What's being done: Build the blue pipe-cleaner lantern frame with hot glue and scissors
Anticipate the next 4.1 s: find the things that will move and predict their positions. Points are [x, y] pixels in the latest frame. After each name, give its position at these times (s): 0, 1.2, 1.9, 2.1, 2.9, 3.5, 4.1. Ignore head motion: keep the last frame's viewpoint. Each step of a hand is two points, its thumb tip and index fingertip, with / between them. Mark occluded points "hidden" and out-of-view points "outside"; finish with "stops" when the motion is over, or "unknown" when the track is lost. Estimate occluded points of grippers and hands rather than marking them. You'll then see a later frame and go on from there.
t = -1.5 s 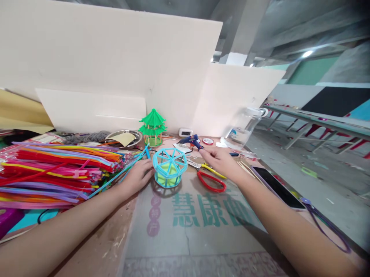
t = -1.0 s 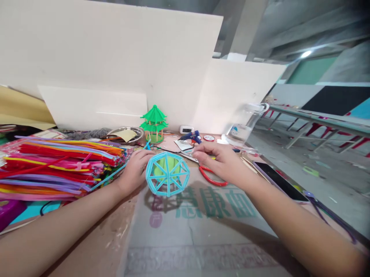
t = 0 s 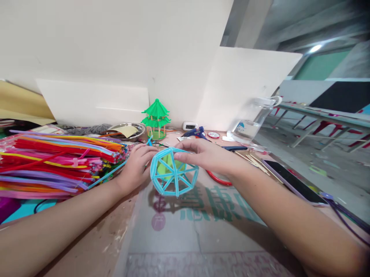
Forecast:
blue pipe-cleaner lantern frame with green base: [174, 172] [175, 168] [173, 159] stops
long blue pipe cleaner: hidden hidden hidden hidden [126, 164] [122, 128] [142, 124]
left hand: [155, 160]/[162, 157] [154, 161]/[162, 157] [157, 160]/[162, 162] [157, 162]/[161, 166] [126, 162]/[128, 165] [118, 129]/[110, 137] [135, 130]/[130, 134]
right hand: [171, 157]/[168, 159] [182, 142]/[173, 139] [225, 117]/[228, 122] [218, 120]/[220, 128] [207, 125]/[212, 135] [206, 123]/[204, 141] [210, 134]/[206, 134]

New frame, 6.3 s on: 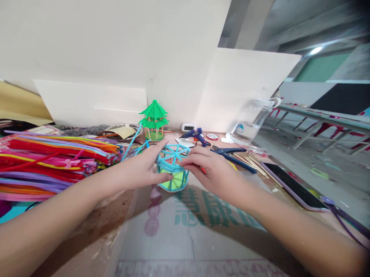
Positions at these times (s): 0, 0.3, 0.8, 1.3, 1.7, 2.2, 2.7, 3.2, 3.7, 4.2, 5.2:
scissors with red and yellow handles: [230, 165] [230, 165] [230, 165] [230, 165] [230, 165] [230, 165] [230, 165] [230, 165] [212, 169] [215, 160] [203, 175]
short blue pipe-cleaner piece: [172, 167] [171, 166] [175, 166] [178, 166] [178, 167] [179, 164] [184, 157] [189, 163] [173, 147] [172, 138] hidden
left hand: [171, 176]/[171, 140] [169, 168]/[172, 149] [171, 163]/[176, 168] [171, 163]/[174, 169] [171, 163]/[175, 168] [176, 166]/[186, 158] [186, 169]/[194, 164] [191, 170]/[188, 175] [175, 147]/[171, 156] [173, 141]/[169, 151] unknown
right hand: [185, 163]/[179, 167] [186, 164]/[178, 167] [187, 163]/[178, 165] [188, 161]/[183, 163] [187, 162]/[185, 166] [188, 160]/[187, 164] [192, 157]/[195, 162] [196, 163]/[195, 170] [216, 170]/[209, 161] [210, 160]/[207, 154] [185, 185]/[183, 166]

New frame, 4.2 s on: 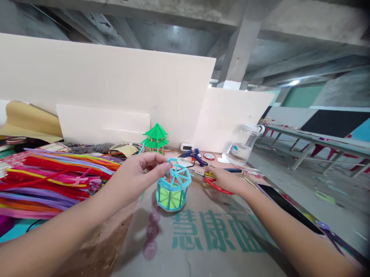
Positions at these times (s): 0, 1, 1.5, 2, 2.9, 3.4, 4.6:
scissors with red and yellow handles: [212, 180] [195, 193] [198, 194] [199, 185] [208, 187] [210, 199] [210, 199]
dark blue hot glue gun: [193, 155] [193, 155] [193, 155] [193, 155] [193, 155] [191, 154] [203, 179]
short blue pipe-cleaner piece: [173, 161] hidden hidden hidden [162, 159] [150, 169] hidden
right hand: [207, 180]/[204, 174] [183, 203]/[182, 185] [188, 201]/[182, 183] [185, 188]/[188, 181] [207, 175]/[206, 170] [194, 160]/[196, 158] [200, 189]/[206, 195]

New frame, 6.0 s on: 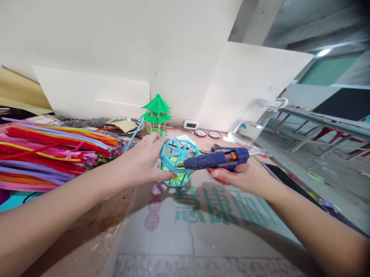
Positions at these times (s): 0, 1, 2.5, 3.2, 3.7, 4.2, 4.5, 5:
blue pipe-cleaner lantern frame with green base: [179, 162] [179, 162] [172, 153] stops
left hand: [174, 175]/[176, 139] [173, 173]/[176, 142] [164, 163]/[163, 138] stops

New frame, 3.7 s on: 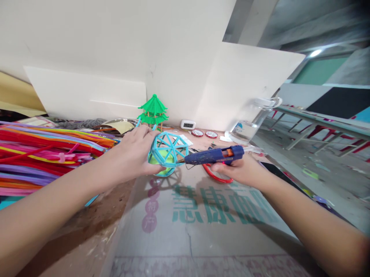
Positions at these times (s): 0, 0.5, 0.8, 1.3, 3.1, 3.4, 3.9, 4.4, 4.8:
blue pipe-cleaner lantern frame with green base: [168, 153] [168, 153] [168, 153] [169, 153] [176, 171] stops
dark blue hot glue gun: [216, 156] [217, 156] [217, 156] [217, 156] [197, 135] stops
short blue pipe-cleaner piece: hidden hidden hidden hidden [148, 149] [147, 147] [187, 163] [185, 159] [184, 158]
left hand: [162, 164]/[159, 139] [162, 165]/[160, 139] [161, 164]/[160, 140] [163, 165]/[160, 140] [155, 133]/[159, 134] [170, 147]/[174, 150] [186, 161]/[179, 167] [159, 129]/[155, 151] [158, 140]/[155, 143]
right hand: [205, 167]/[207, 165] [205, 166]/[208, 165] [205, 167]/[206, 163] [205, 167]/[206, 164] [205, 143]/[209, 139] [215, 127]/[213, 132] [191, 164]/[190, 167] [196, 156]/[196, 162] [195, 160]/[193, 165]

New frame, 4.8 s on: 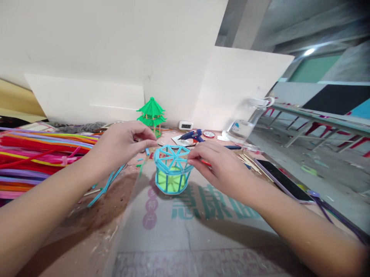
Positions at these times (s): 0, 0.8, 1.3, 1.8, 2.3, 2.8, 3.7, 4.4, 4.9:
short blue pipe-cleaner piece: [180, 158] [180, 158] [178, 158] [179, 165] [175, 170] [174, 170] [181, 162] [179, 170] [179, 169]
left hand: [156, 141]/[154, 144] [156, 131]/[155, 139] [169, 148]/[168, 150] [174, 161]/[170, 164] [164, 166]/[165, 164] [163, 166]/[167, 166] [174, 163]/[174, 165] [174, 168]/[174, 171] [175, 167]/[176, 171]
right hand: [191, 159]/[190, 164] [189, 160]/[190, 163] [187, 161]/[188, 163] [185, 162]/[186, 164] [185, 166]/[186, 170] [184, 167]/[184, 172] [187, 163]/[184, 159] [185, 170]/[184, 173] [186, 171]/[184, 171]

